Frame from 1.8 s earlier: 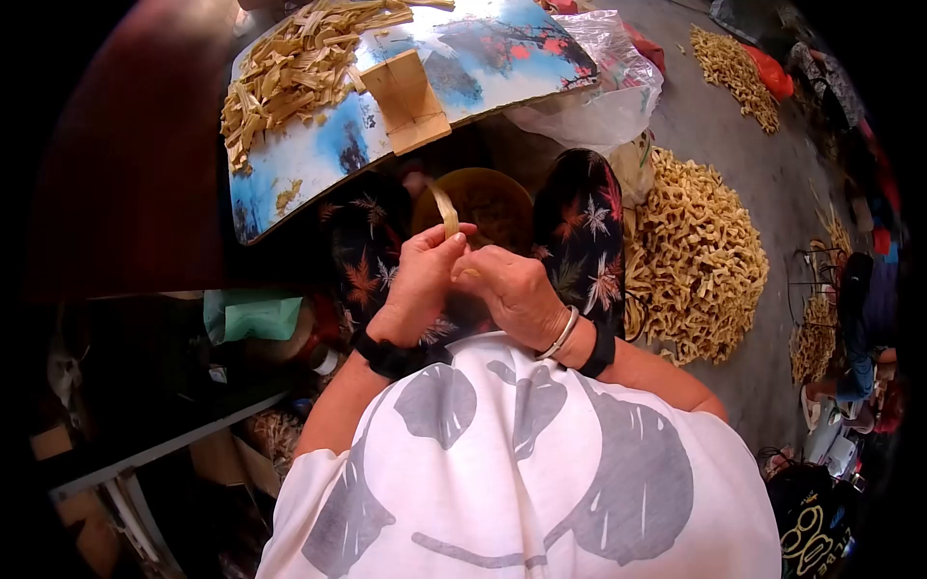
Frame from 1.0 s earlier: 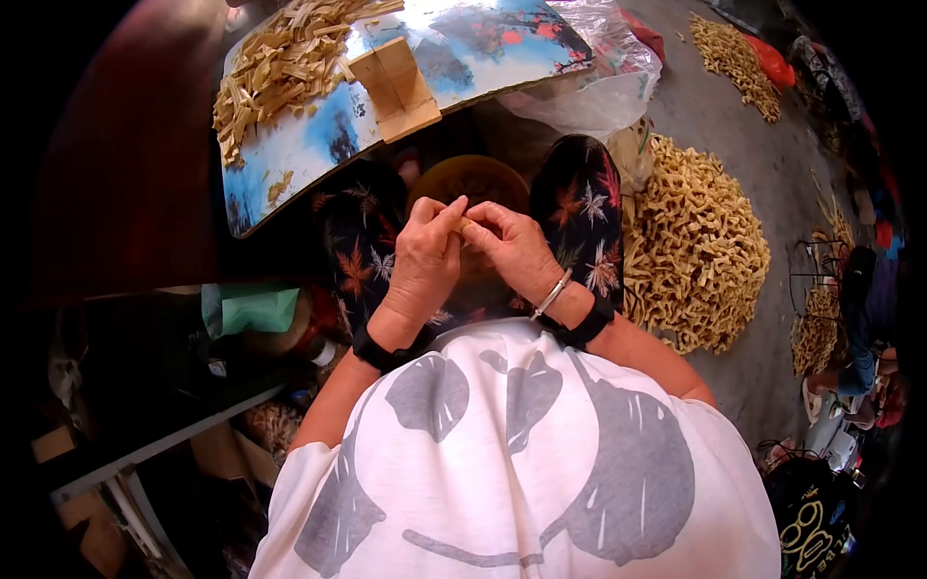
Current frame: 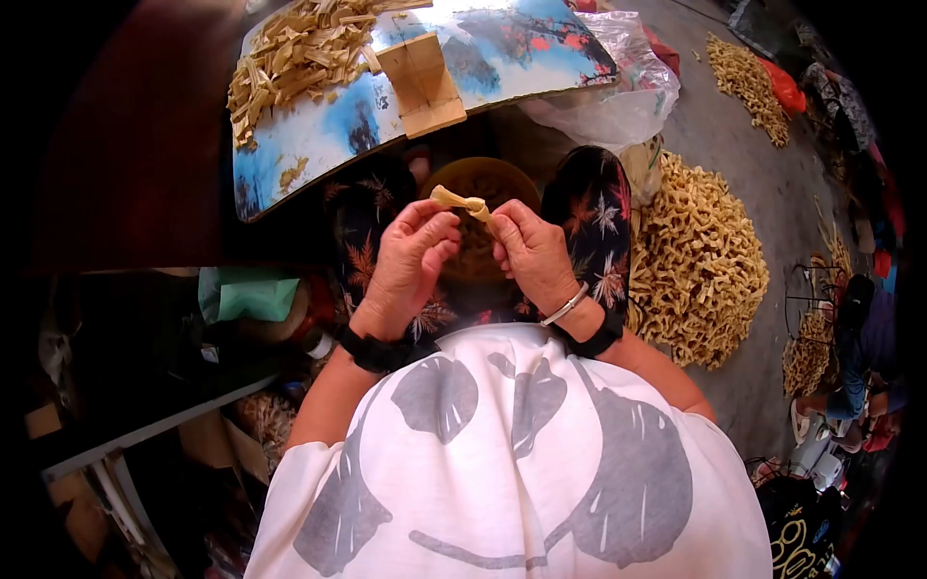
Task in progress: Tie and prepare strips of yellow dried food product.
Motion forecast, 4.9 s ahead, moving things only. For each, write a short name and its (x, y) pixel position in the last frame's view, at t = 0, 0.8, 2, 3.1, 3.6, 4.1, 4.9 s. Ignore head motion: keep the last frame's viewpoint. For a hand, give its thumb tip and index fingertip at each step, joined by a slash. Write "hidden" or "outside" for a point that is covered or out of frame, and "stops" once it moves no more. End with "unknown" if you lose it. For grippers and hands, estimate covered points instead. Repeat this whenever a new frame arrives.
short yellow tofu skin strip: (466, 204) (487, 190) (465, 141) (429, 92) (400, 65) (399, 60) (521, 171)
left hand: (441, 212)/(444, 200) (469, 227)/(475, 241) (442, 190)/(442, 196) (421, 90)/(421, 85) (414, 68)/(414, 67) (412, 63)/(413, 60) (317, 108)/(329, 95)
right hand: (494, 219)/(491, 230) (474, 208)/(473, 207) (453, 157)/(461, 169) (442, 104)/(448, 111) (427, 73)/(437, 73) (424, 68)/(430, 72) (521, 165)/(506, 154)

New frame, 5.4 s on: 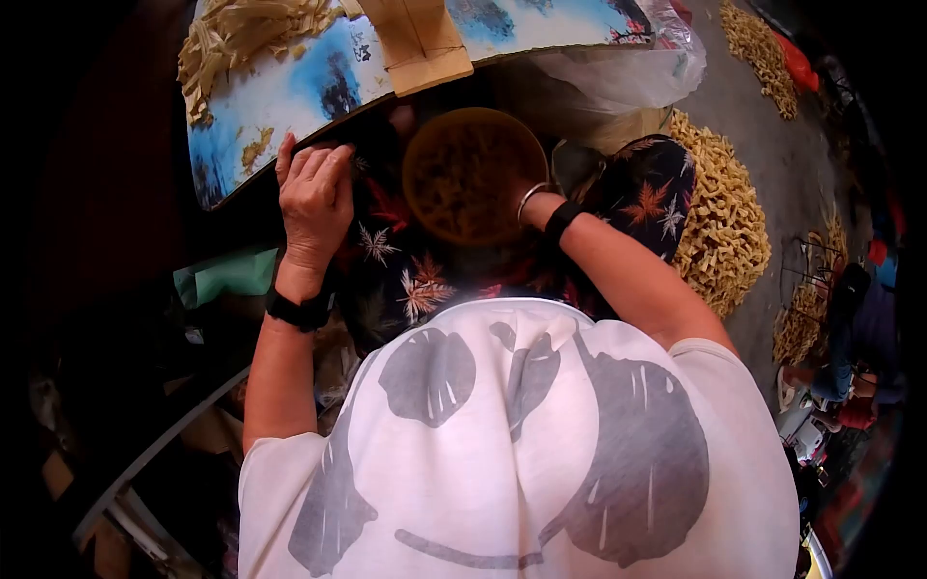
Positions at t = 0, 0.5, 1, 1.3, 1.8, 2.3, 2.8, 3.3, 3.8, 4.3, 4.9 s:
long yellow tofu skin strip: hidden hidden hidden hidden hidden (576, 305) (576, 305) (561, 307) (637, 328) (731, 266) (741, 197)
left hand: (341, 161)/(350, 149) (373, 193)/(379, 179) (434, 185)/(439, 162) (489, 260)/(489, 248) (477, 281)/(482, 268) (493, 272)/(493, 262) (475, 269)/(477, 260) (453, 259)/(462, 258) (469, 255)/(472, 254) (686, 319)/(705, 290) unknown
right hand: (471, 201)/(462, 182) (469, 179)/(457, 150) (699, 173)/(693, 164) (645, 262)/(639, 257) (566, 260)/(561, 254) (607, 284)/(607, 279) (581, 333)/(581, 321) (567, 321)/(579, 321) (660, 327)/(660, 328) (773, 293)/(763, 284) (662, 267)/(658, 269)

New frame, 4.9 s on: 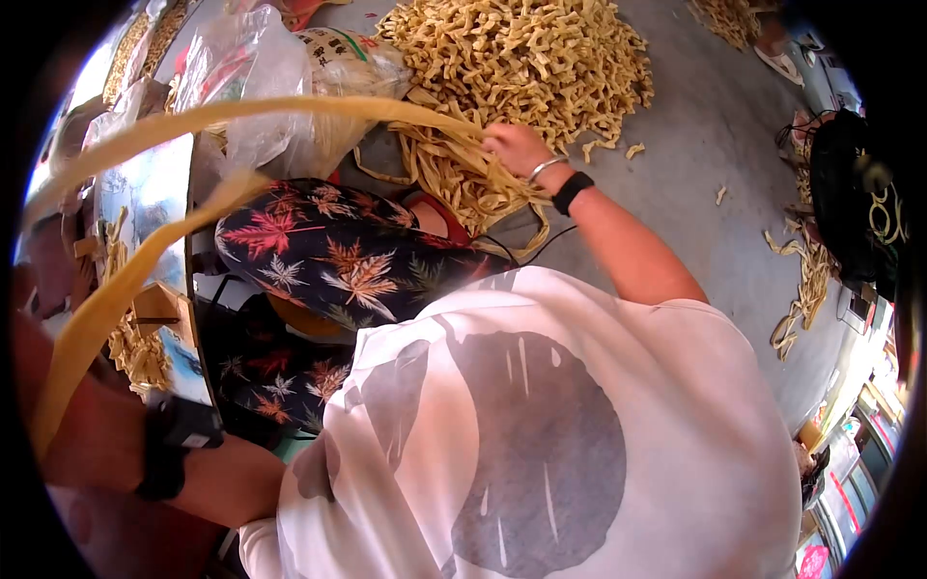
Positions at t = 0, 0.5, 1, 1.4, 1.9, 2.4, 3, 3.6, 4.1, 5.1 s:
long yellow tofu skin strip: (290, 104) (213, 243) (107, 355) (198, 389) (175, 320) (201, 378) (233, 365) (241, 271) (258, 340) (256, 361)
right hand: (481, 141)/(487, 143) outside unknown

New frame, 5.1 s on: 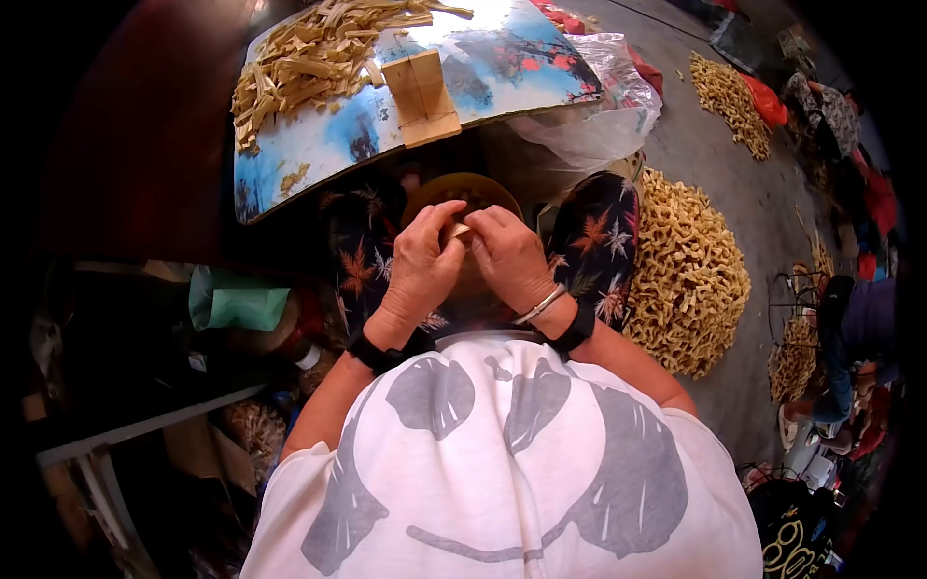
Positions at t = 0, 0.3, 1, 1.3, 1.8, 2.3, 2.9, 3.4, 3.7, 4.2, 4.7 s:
long yellow tofu skin strip: (458, 232) (465, 240) (450, 219) (446, 216) (466, 228) (458, 235) (446, 190) (435, 152) (419, 83) (385, 92) (435, 151)
left hand: (457, 236)/(459, 211) (446, 235)/(443, 213) (438, 221)/(442, 208) (451, 227)/(448, 211) (464, 233)/(466, 234) (442, 242)/(446, 247) (437, 203)/(434, 203) (419, 165)/(424, 163) (399, 89)/(399, 92) (382, 95)/(392, 96) (430, 143)/(433, 143)
right hand: (470, 233)/(472, 223) (471, 223)/(461, 235) (463, 238)/(469, 236) (462, 221)/(472, 210) (468, 203)/(472, 209) (462, 229)/(465, 222) (438, 223)/(439, 221) (443, 132)/(452, 151) (437, 67)/(446, 71) (445, 88)/(454, 84) (434, 178)/(447, 154)

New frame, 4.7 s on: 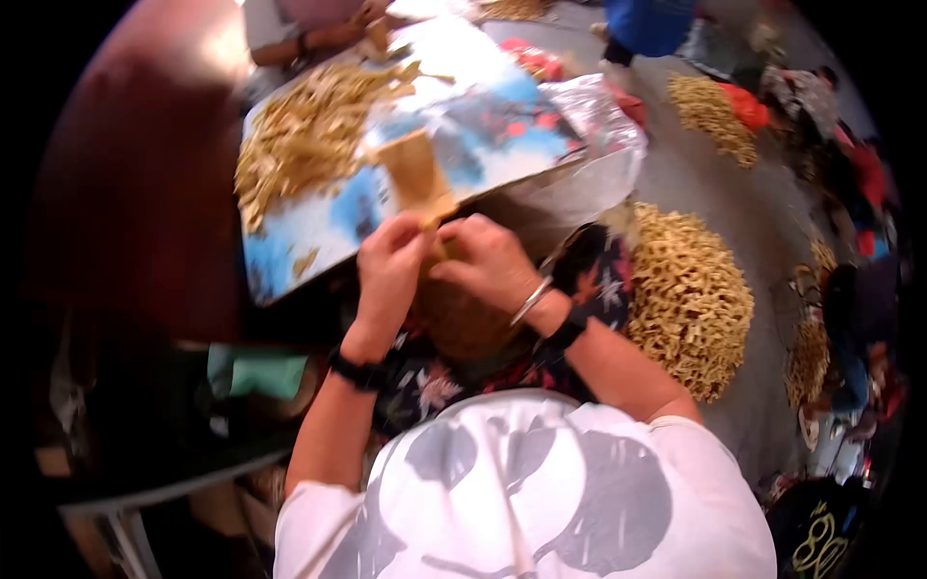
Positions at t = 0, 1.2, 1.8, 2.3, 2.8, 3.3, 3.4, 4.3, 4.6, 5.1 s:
long yellow tofu skin strip: (433, 239) hidden hidden hidden (496, 287) (467, 286) (465, 289) (469, 306) (454, 280) (440, 248)
left hand: (428, 232)/(430, 231) (509, 316)/(522, 295) (500, 306)/(499, 290) (495, 300)/(494, 296) (507, 320)/(510, 301) (471, 301)/(472, 275) (474, 303)/(478, 280) (454, 319)/(462, 329) (455, 282)/(457, 285) (436, 264)/(435, 261)
right hand: (435, 266)/(444, 240) (479, 265)/(475, 270) (471, 271)/(459, 284) (482, 283)/(487, 280) (505, 291)/(511, 288) (499, 252)/(490, 251) (472, 270)/(464, 254) (473, 298)/(475, 293) (457, 301)/(462, 292) (448, 226)/(447, 234)

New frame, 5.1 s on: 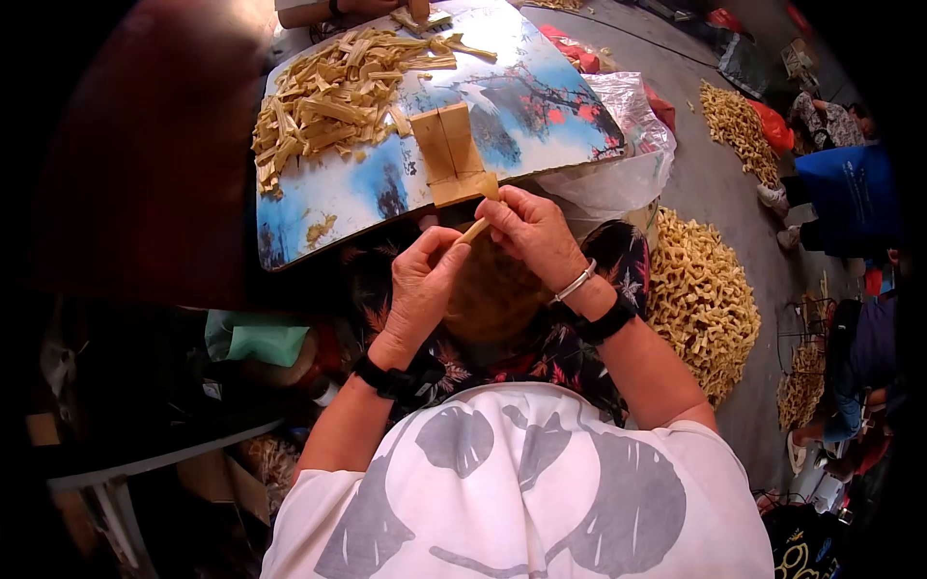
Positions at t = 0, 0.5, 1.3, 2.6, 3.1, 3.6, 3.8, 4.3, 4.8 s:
long yellow tofu skin strip: (474, 229) (446, 132) (424, 151) (494, 276) (507, 312) (501, 289) (499, 300) (490, 287) (474, 273)
left hand: (467, 244)/(466, 242) (426, 137)/(429, 145) (418, 148)/(417, 156) (470, 284)/(466, 286) (493, 303)/(497, 300) (487, 295)/(502, 271) (487, 299)/(505, 272) (475, 281)/(475, 281) (484, 289)/(483, 271)
right hand: (486, 206)/(482, 215) (466, 118)/(471, 114) (478, 145)/(485, 143) (510, 240)/(499, 245) (523, 288)/(521, 284) (502, 286)/(500, 284) (506, 290)/(491, 294) (496, 292)/(502, 288) (501, 291)/(511, 281)

